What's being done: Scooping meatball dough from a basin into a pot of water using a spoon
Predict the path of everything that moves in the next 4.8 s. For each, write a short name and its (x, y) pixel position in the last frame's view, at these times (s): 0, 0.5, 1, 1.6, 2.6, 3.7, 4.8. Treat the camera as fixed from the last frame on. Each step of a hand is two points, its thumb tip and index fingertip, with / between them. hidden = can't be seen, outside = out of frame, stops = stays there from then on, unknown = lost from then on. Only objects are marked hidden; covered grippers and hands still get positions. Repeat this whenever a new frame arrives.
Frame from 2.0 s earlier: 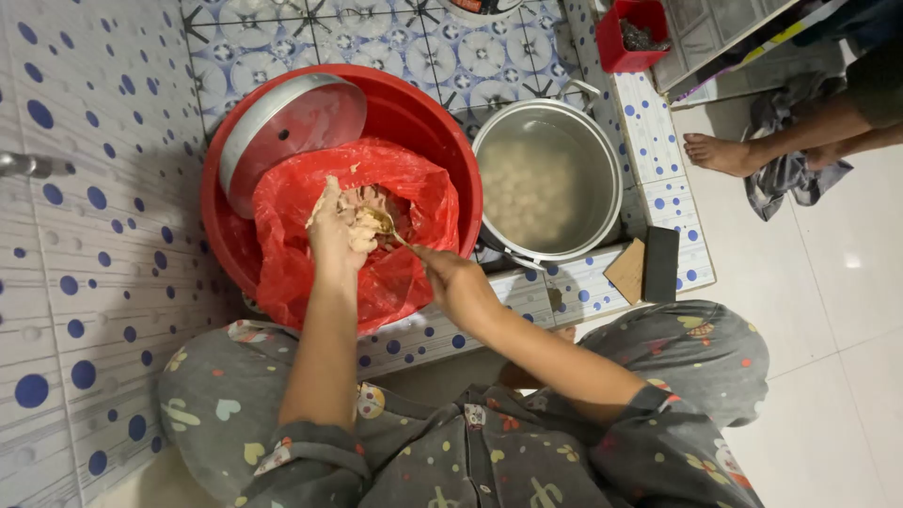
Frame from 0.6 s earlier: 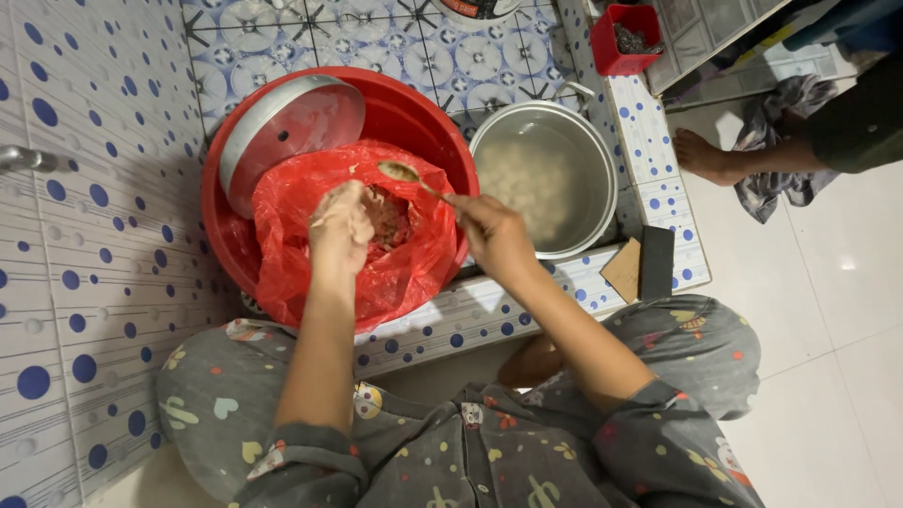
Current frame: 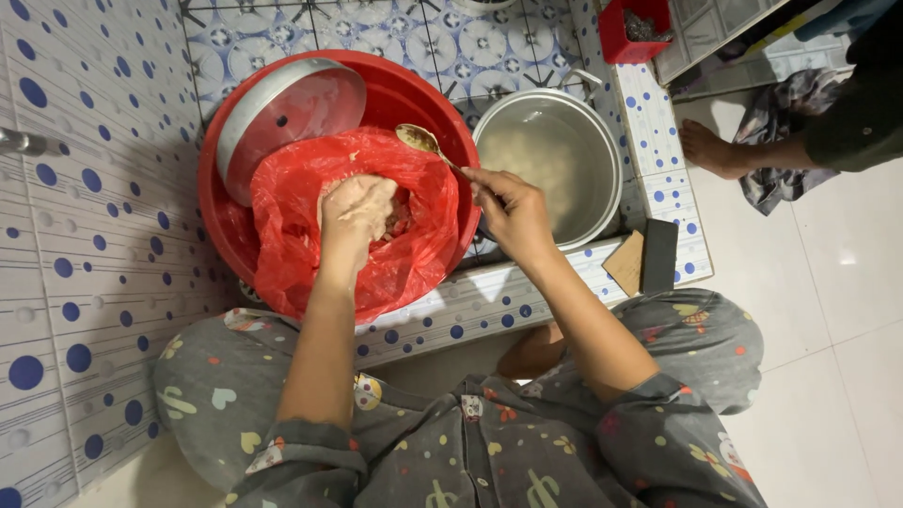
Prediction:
gold spoon: (435, 150) (436, 149) (433, 151) (413, 180) (520, 172) (571, 154) (590, 115)
meatball dough ball: hidden hidden (364, 198) (377, 199) (506, 162) hidden hidden
left hand: (390, 182)/(389, 188) (381, 177)/(389, 198) (409, 200)/(376, 218) (415, 204)/(397, 188) (391, 210)/(385, 210) (385, 199)/(387, 199) (388, 202)/(381, 196)
right hand: (476, 187)/(463, 170) (476, 186)/(464, 170) (475, 187)/(462, 172) (465, 223)/(447, 209) (538, 192)/(531, 183) (608, 186)/(601, 175) (630, 155)/(624, 140)

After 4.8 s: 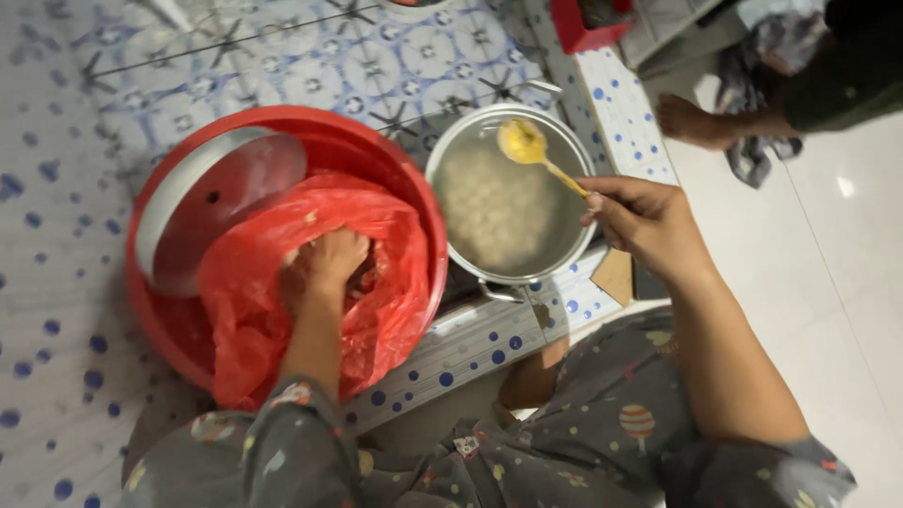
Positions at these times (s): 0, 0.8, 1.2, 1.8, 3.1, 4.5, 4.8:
gold spoon: (542, 159) (536, 148) (565, 148) (707, 244) (426, 244) (311, 241) (348, 255)
meatball dough ball: hidden hidden hidden hidden (284, 248) (301, 241) (333, 242)
left hand: (354, 245)/(346, 239) (354, 248)/(348, 252) (355, 274)/(348, 258) (258, 269)/(251, 263) (325, 241)/(314, 267) (352, 242)/(338, 244) (351, 245)/(342, 235)
right hand: (593, 201)/(584, 183) (582, 192)/(573, 174) (607, 194)/(599, 175) (721, 286)/(719, 297) (475, 264)/(460, 258) (382, 273)/(361, 257) (393, 276)/(378, 268)

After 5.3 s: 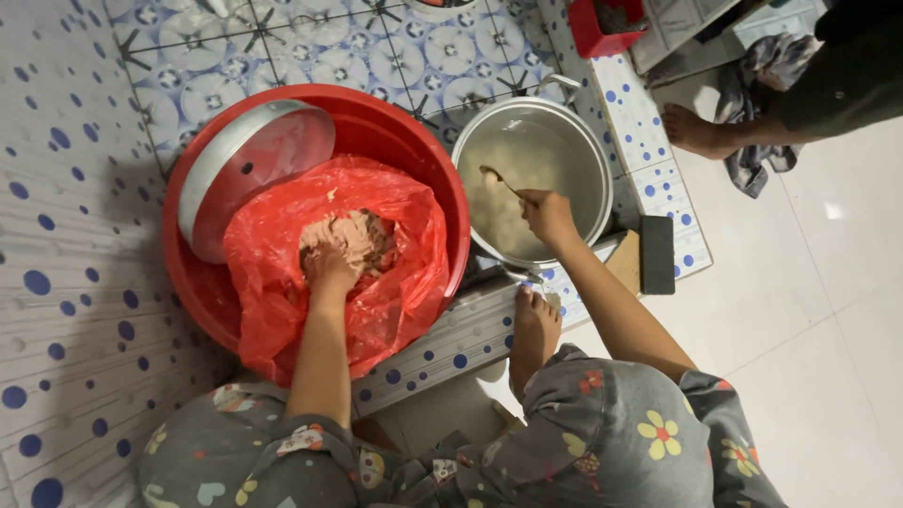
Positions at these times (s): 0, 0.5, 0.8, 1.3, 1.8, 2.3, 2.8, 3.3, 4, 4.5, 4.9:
gold spoon: (504, 183) (523, 189) (520, 187) (512, 186) (498, 166) (481, 171) (456, 171) (372, 212) (502, 187) (494, 171) (444, 193)
meatball dough ball: hidden hidden hidden hidden (324, 216) (323, 217) (325, 218) (343, 224) (487, 174) hidden hidden
left hand: (355, 269)/(324, 243) (351, 233)/(345, 228) (341, 213)/(333, 212) (363, 218)/(341, 226) (375, 213)/(350, 213) (377, 213)/(360, 207) (354, 206)/(357, 213) (386, 230)/(373, 233) (371, 256)/(338, 233) (350, 225)/(355, 228) (364, 208)/(355, 201)
right hand: (525, 201)/(518, 193) (539, 203)/(533, 199) (540, 204)/(532, 197) (535, 205)/(528, 200) (530, 196)/(522, 187) (513, 201)/(506, 189) (498, 203)/(488, 190) (434, 245)/(410, 234) (525, 209)/(519, 201) (516, 199)/(513, 190) (481, 228)/(473, 212)

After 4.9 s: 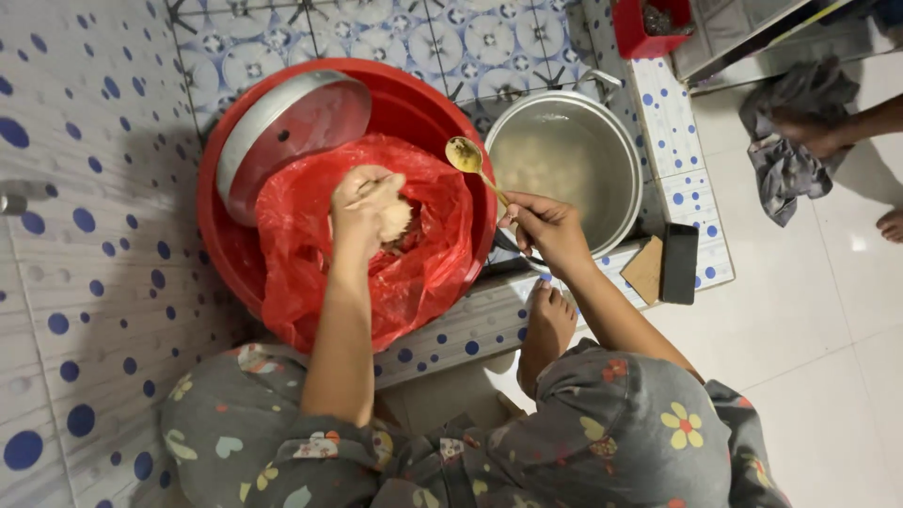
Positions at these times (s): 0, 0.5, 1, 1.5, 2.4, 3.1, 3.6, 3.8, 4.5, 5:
gold spoon: (478, 171) (480, 174) (478, 173) (481, 174) (418, 195) (538, 163) (443, 218) (445, 216) (463, 205) (464, 203)
left hand: (398, 179)/(390, 172) (394, 164)/(401, 197) (415, 181)/(398, 189) (413, 187)/(400, 199) (422, 196)/(415, 187) (406, 201)/(400, 207) (385, 166)/(382, 183) (432, 189)/(423, 180) (405, 170)/(407, 175) (413, 176)/(403, 189)
right hand: (512, 209)/(505, 193) (511, 211)/(504, 197) (509, 211)/(504, 197) (512, 212)/(507, 197) (465, 227)/(447, 214) (556, 189)/(551, 181) (480, 232)/(464, 227) (473, 233)/(459, 225) (502, 231)/(491, 221) (504, 229)/(494, 222)

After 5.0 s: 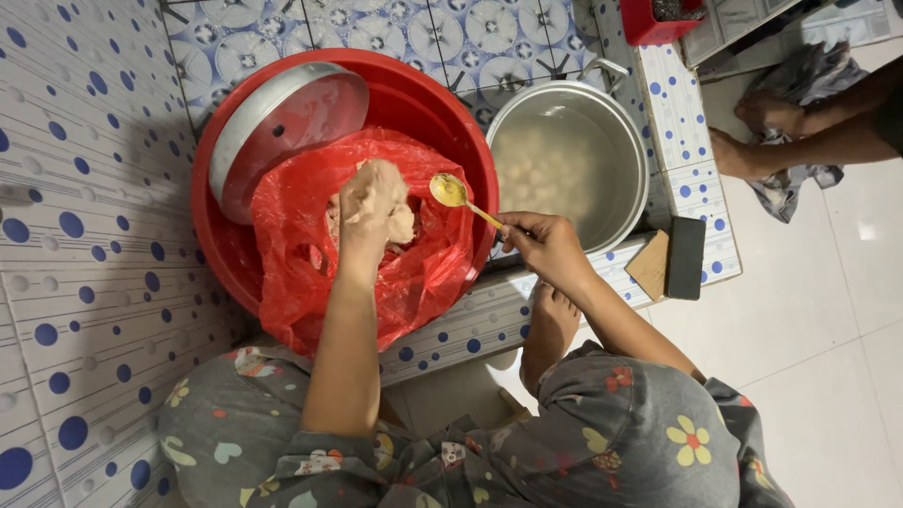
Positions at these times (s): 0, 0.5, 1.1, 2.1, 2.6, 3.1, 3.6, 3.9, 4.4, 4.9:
gold spoon: (466, 203) (466, 202) (470, 196) (423, 204) (532, 163) (448, 223) (474, 209) (487, 197) stops
meatball dough ball: hidden (370, 183) (377, 186) (397, 197) hidden hidden hidden hidden hidden hidden
left hand: (413, 176)/(402, 190) (417, 179)/(396, 192) (416, 182)/(392, 198) (407, 211)/(405, 199) (403, 191)/(399, 202) (359, 157)/(374, 183) (424, 188)/(403, 187) (389, 162)/(415, 182) (437, 194)/(416, 203) (434, 199)/(417, 194)
right hand: (507, 230)/(496, 222) (507, 230)/(495, 220) (508, 225)/(497, 215) (464, 228)/(447, 220) (553, 188)/(548, 179) (486, 238)/(473, 234) (515, 234)/(501, 221) (524, 225)/(515, 215) (520, 223)/(507, 213) (518, 223)/(506, 212)

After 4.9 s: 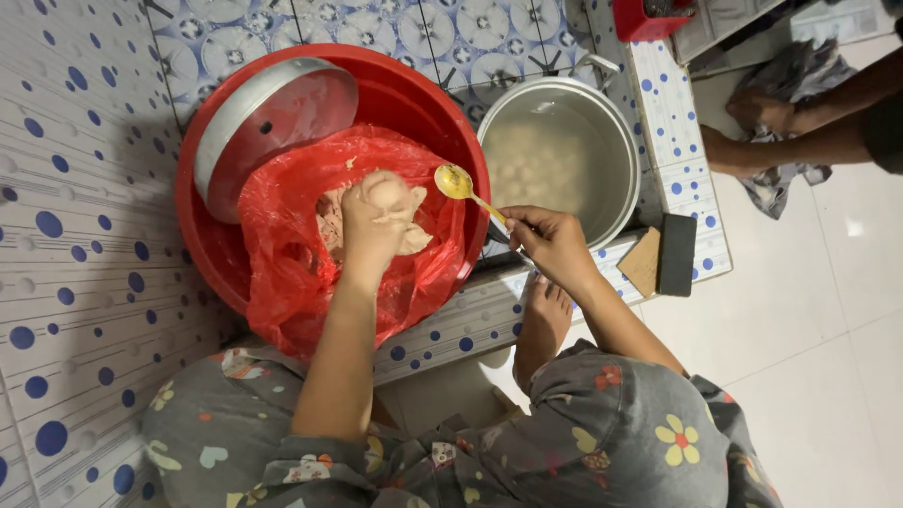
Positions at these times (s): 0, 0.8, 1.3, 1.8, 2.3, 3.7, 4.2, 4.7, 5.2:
gold spoon: (471, 195) (418, 178) (430, 217) (544, 154) (442, 230) (472, 208) (471, 206) (470, 169) (424, 200)
meatball dough ball: (385, 190) (383, 195) (409, 205) hidden hidden hidden hidden hidden hidden
left hand: (425, 199)/(407, 194) (423, 201)/(408, 200) (403, 221)/(402, 209) (402, 196)/(393, 206) (416, 193)/(418, 187) (429, 189)/(398, 212) (428, 197)/(412, 199) (440, 196)/(420, 175) (425, 209)/(418, 198)
right hand: (509, 222)/(497, 211) (475, 222)/(461, 209) (480, 235)/(467, 227) (557, 190)/(553, 180) (475, 241)/(464, 235) (512, 231)/(499, 223) (512, 230)/(500, 221) (512, 207)/(500, 193) (472, 237)/(453, 222)

